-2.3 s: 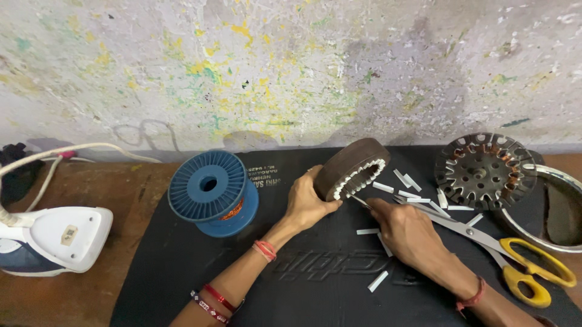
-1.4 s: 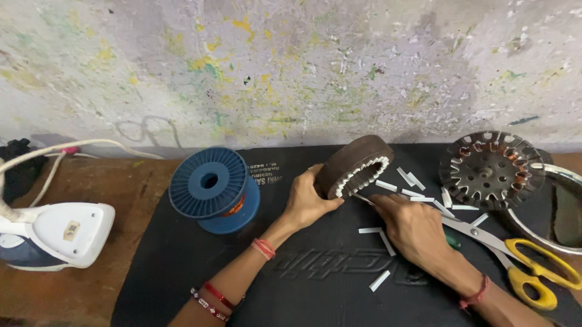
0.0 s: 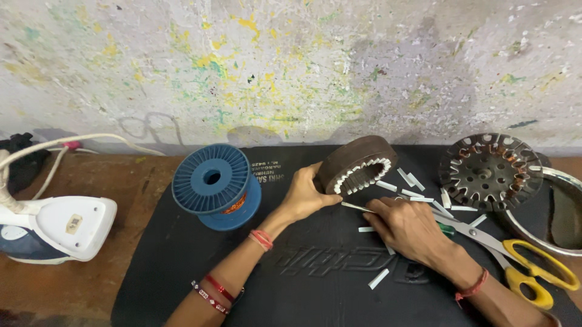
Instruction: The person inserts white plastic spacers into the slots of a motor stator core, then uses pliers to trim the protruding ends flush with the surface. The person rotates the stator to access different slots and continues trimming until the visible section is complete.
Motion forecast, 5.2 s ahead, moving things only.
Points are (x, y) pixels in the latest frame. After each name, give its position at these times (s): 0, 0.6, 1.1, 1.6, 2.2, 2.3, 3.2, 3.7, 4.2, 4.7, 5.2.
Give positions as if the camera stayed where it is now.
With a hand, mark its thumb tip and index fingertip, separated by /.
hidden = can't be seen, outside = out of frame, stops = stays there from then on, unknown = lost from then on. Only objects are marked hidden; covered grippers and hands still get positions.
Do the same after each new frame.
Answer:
left hand: (339, 199)/(338, 171) (322, 166)/(331, 166) (324, 178)/(336, 172) (329, 180)/(335, 181) (331, 181)/(336, 181) (331, 180)/(336, 180) (331, 175)/(331, 182) (333, 174)/(333, 182) stops
right hand: (368, 218)/(373, 211) (358, 201)/(361, 195) (354, 198)/(360, 192) (361, 194)/(363, 187) (359, 196)/(363, 190) (359, 195)/(362, 190) (361, 188)/(359, 200) (361, 189)/(356, 200) stops

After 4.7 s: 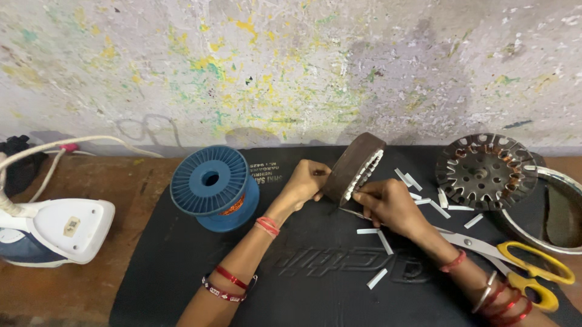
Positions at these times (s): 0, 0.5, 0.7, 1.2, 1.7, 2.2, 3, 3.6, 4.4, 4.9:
right hand: (356, 196)/(354, 200) (357, 193)/(355, 201) (356, 194)/(356, 200) (359, 196)/(359, 193) (358, 195)/(356, 194) (360, 191)/(358, 193) (359, 194)/(360, 190) stops

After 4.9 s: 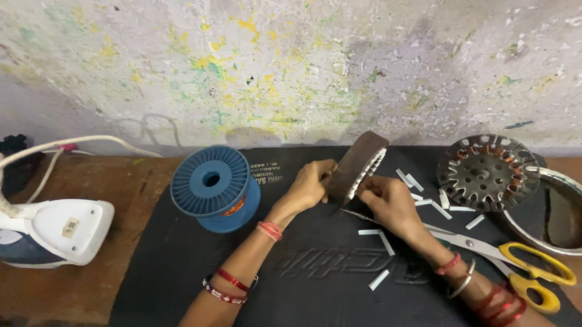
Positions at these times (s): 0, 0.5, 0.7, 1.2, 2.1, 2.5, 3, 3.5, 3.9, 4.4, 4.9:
brown ring-shaped stator core: (357, 167) (358, 169) (360, 169) (361, 170) (366, 167) (366, 167) (372, 164) (360, 165) stops
red-handled pliers: hidden hidden (149, 284) (149, 284) (179, 293) (382, 222) (413, 179) (404, 188) (397, 195) stops
left hand: (331, 176)/(336, 177) (333, 179)/(337, 181) (334, 177)/(337, 181) (327, 183)/(332, 183) (199, 294)/(180, 273) (388, 225)/(378, 194) (381, 175)/(361, 137) (358, 185)/(354, 165) (359, 193)/(350, 170) (348, 207)/(340, 185) (349, 206)/(339, 185)
right hand: (362, 191)/(360, 188) (367, 197)/(367, 192) (364, 197)/(368, 191) (362, 201)/(364, 195) (365, 198)/(370, 195) (400, 218)/(380, 195) (403, 186)/(407, 178) (422, 197)/(412, 179) (415, 199)/(410, 180) (418, 200)/(415, 186) (410, 204)/(415, 188)

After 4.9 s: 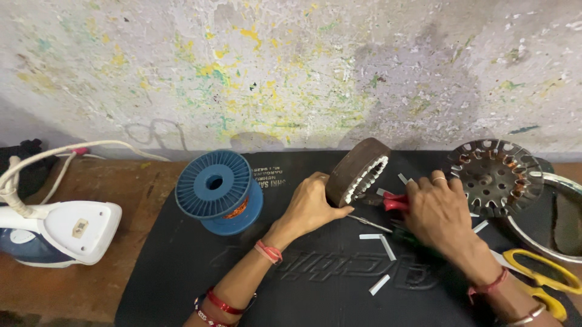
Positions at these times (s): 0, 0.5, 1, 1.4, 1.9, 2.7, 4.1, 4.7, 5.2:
brown ring-shaped stator core: (357, 172) (357, 170) (355, 171) (355, 172) (355, 170) (350, 169) (338, 162) stops
red-handled pliers: (397, 202) (393, 202) (457, 219) (418, 214) (426, 214) (424, 212) (389, 197) (378, 196) (380, 190)
white plastic spacer: hidden hidden hidden (363, 204) (373, 198) (382, 212) hidden hidden (382, 219)
left hand: (348, 210)/(339, 189) (346, 204)/(338, 188) (340, 201)/(331, 186) (344, 202)/(336, 181) (345, 201)/(340, 174) (339, 197)/(334, 170) (328, 191)/(322, 162) (328, 192)/(322, 164) (334, 189)/(324, 170)
right hand: (410, 208)/(414, 193) (408, 213)/(407, 202) (459, 237)/(450, 210) (425, 223)/(427, 201) (431, 219)/(433, 206) (434, 223)/(428, 203) (376, 199)/(389, 197) (385, 205)/(382, 194) (405, 200)/(397, 179)

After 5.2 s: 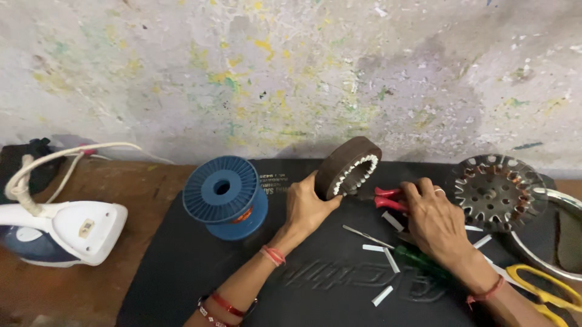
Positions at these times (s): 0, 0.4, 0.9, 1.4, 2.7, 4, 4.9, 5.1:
red-handled pliers: (387, 198) (386, 199) (386, 205) (382, 207) (397, 216) (390, 192) (387, 199) (386, 203)
left hand: (341, 195)/(332, 176) (344, 196)/(332, 180) (343, 197)/(333, 179) (340, 197)/(332, 182) (337, 199)/(331, 189) (344, 194)/(336, 188) stops
right hand: (412, 209)/(405, 187) (410, 210)/(405, 189) (400, 220)/(409, 201) (401, 224)/(407, 212) (417, 213)/(407, 196) (409, 198)/(409, 179) (408, 205)/(409, 198) (405, 216)/(408, 203)

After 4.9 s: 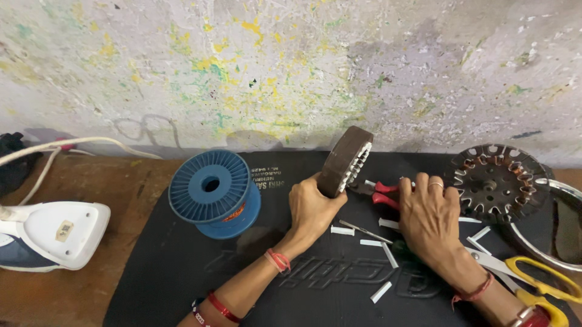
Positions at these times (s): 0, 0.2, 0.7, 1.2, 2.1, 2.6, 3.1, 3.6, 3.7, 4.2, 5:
red-handled pliers: (387, 194) (386, 198) (385, 203) (415, 227) (408, 217) (405, 205) (392, 198) (393, 200) (393, 199) (396, 194) (392, 198)
white plastic spacer: hidden hidden hidden (363, 197) (358, 224) stops
left hand: (343, 190)/(336, 186) (343, 190)/(334, 185) (342, 190)/(334, 184) (337, 191)/(329, 185) (339, 194)/(333, 175) (342, 197)/(335, 163) (340, 196)/(333, 173) (338, 194)/(329, 170) (341, 196)/(333, 169) (347, 202)/(334, 175) (349, 199)/(336, 178)
right hand: (409, 200)/(410, 193) (406, 211)/(409, 199) (404, 219)/(409, 205) (429, 240)/(429, 223) (427, 230)/(418, 199) (426, 216)/(422, 190) (412, 202)/(406, 181) (414, 206)/(407, 185) (410, 204)/(406, 184) (412, 202)/(412, 181) (410, 203)/(415, 197)

